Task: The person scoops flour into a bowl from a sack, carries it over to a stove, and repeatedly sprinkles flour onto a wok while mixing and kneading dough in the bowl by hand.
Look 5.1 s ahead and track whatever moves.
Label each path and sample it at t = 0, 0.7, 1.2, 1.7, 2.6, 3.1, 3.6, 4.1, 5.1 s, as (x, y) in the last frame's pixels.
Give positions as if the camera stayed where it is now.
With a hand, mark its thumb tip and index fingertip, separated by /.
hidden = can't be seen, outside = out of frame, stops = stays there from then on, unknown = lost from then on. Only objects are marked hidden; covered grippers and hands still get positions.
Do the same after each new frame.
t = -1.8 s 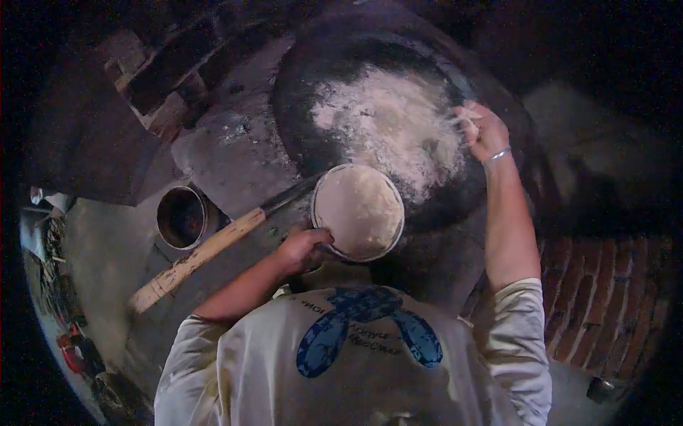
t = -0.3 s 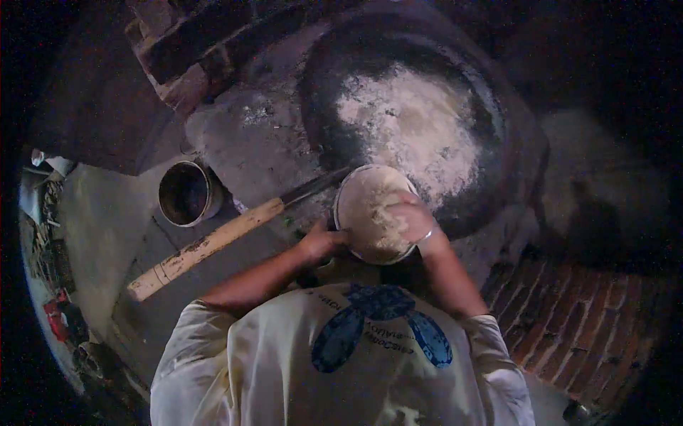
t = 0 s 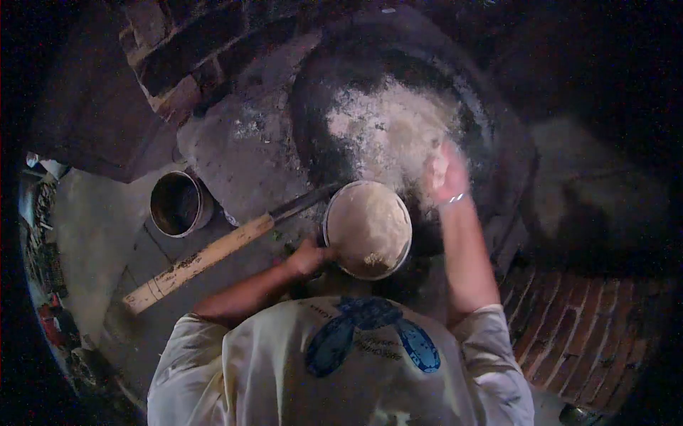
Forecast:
white bowl of flour: (367, 230) (387, 189) (419, 155) (413, 167) (368, 244) (343, 242) (349, 230) (357, 219) (401, 219)
left hand: (344, 249)/(338, 228) (360, 216)/(356, 196) (405, 172)/(395, 156) (392, 189)/(385, 169) (339, 267)/(335, 245) (314, 264)/(313, 240) (323, 250)/(325, 234) (329, 242)/(326, 221) (377, 241)/(370, 223)
right hand: (449, 142)/(437, 143) (540, 81)/(541, 82) (535, 44)/(533, 43) (540, 71)/(537, 70) (363, 241)/(362, 227) (355, 228)/(342, 222) (380, 189)/(375, 191) (451, 94)/(446, 87) (518, 178)/(517, 185)

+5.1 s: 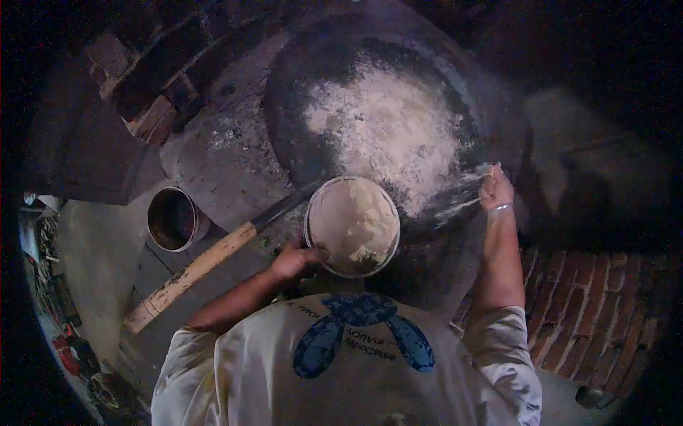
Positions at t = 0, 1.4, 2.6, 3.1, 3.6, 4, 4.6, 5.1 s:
white bowl of flour: (352, 227) (304, 249) (288, 203) (314, 216) (314, 261) (301, 261) (297, 229) (322, 200)
left hand: (325, 253)/(322, 233) (276, 270)/(279, 254) (264, 227)/(269, 203) (288, 244)/(290, 231) (289, 282)/(290, 265) (279, 279)/(281, 256) (275, 254)/(277, 231) (291, 240)/(297, 211)
right hand: (496, 165)/(494, 173) (308, 241)/(302, 229) outside (364, 141)/(359, 132) (324, 248)/(325, 229) (313, 242)/(300, 237) (418, 25)/(415, 26) (515, 62)/(511, 61)

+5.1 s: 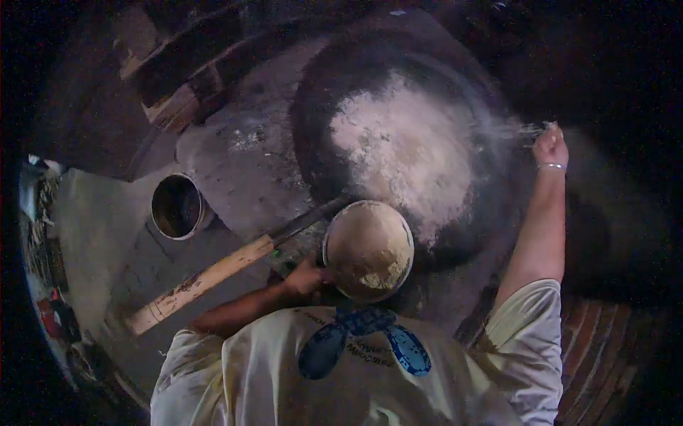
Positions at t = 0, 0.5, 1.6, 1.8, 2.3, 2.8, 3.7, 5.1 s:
white bowl of flour: (368, 250) (393, 275) (341, 317) (330, 320) (327, 302) (341, 271) (365, 204) (345, 303)
left hand: (335, 286)/(342, 258) (363, 307)/(360, 285) (319, 336)/(322, 317) (307, 338)/(308, 312) (304, 328)/(305, 300) (315, 292)/(302, 265) (339, 229)/(343, 207) (321, 322)/(325, 306)
right hand: (555, 127)/(551, 127) (514, 211)/(511, 203) (346, 298)/(352, 281) (365, 284)/(359, 277) (408, 178)/(393, 176) (438, 92)/(430, 92) (480, 28)/(476, 25) (371, 283)/(363, 273)

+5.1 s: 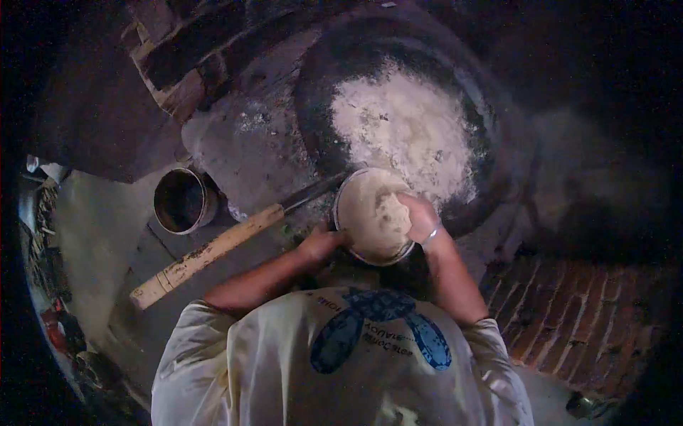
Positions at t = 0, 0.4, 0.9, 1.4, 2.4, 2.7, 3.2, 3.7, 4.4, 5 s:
white bowl of flour: (376, 216) (370, 217) (371, 217) (396, 216) (375, 214) (357, 215) (344, 223) (349, 221) (351, 216) (382, 216)
left hand: (352, 237)/(354, 225) (343, 239)/(347, 229) (346, 235)/(351, 226) (372, 236)/(370, 219) (350, 237)/(351, 223) (329, 235)/(330, 223) (319, 245)/(321, 232) (326, 245)/(332, 227) (328, 238)/(332, 221) (360, 228)/(358, 210)
right hand: (400, 195)/(390, 191) (396, 190)/(382, 191) (510, 138)/(505, 135) (430, 184)/(430, 173) (400, 188)/(391, 185) (451, 139)/(439, 135) (347, 205)/(345, 206) (375, 204)/(359, 207) (334, 208)/(335, 196) (394, 196)/(388, 195)

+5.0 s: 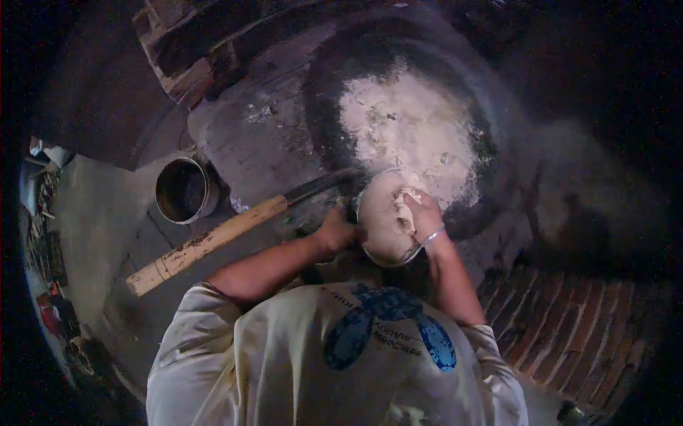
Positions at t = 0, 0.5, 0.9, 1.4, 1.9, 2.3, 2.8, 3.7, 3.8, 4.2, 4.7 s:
white bowl of flour: (392, 217) (408, 218) (392, 209) (415, 210) (419, 201) (416, 192) (421, 181) (409, 181) (406, 186) (420, 205) (413, 218)
left hand: (369, 228)/(367, 209) (384, 231)/(378, 212) (363, 225)/(358, 204) (384, 230)/(378, 201) (391, 216)/(382, 187) (389, 211)/(388, 192) (398, 197)/(392, 182) (387, 202)/(383, 186) (381, 204)/(382, 191) (408, 211)/(414, 215) (384, 233)/(389, 233)
right hand: (405, 197)/(399, 196) (388, 199)/(389, 187) (404, 201)/(397, 192) (412, 188)/(424, 184) (428, 193)/(424, 184) (499, 128)/(491, 121) (545, 105)/(540, 97) (509, 88)/(507, 86) (489, 116)/(488, 102) (423, 230)/(419, 198) (422, 206)/(419, 198)

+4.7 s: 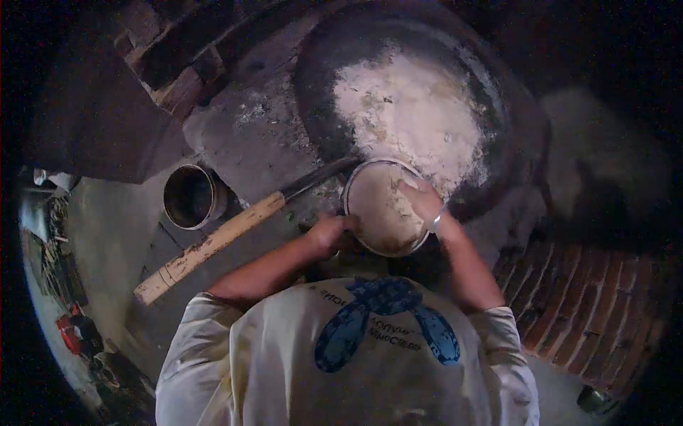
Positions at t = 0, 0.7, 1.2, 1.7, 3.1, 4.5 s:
white bowl of flour: (386, 207) (363, 207) (368, 202) (384, 192) (368, 210) (375, 207)
left hand: (356, 225)/(363, 225) (338, 225)/(342, 218) (339, 221)/(341, 214) (356, 214)/(361, 206) (342, 236)/(347, 226) (355, 224)/(363, 223)
right hand: (396, 193)/(394, 184) (374, 240)/(368, 228) (434, 159)/(431, 155) (504, 134)/(496, 136) (383, 197)/(381, 192) (363, 232)/(358, 215)

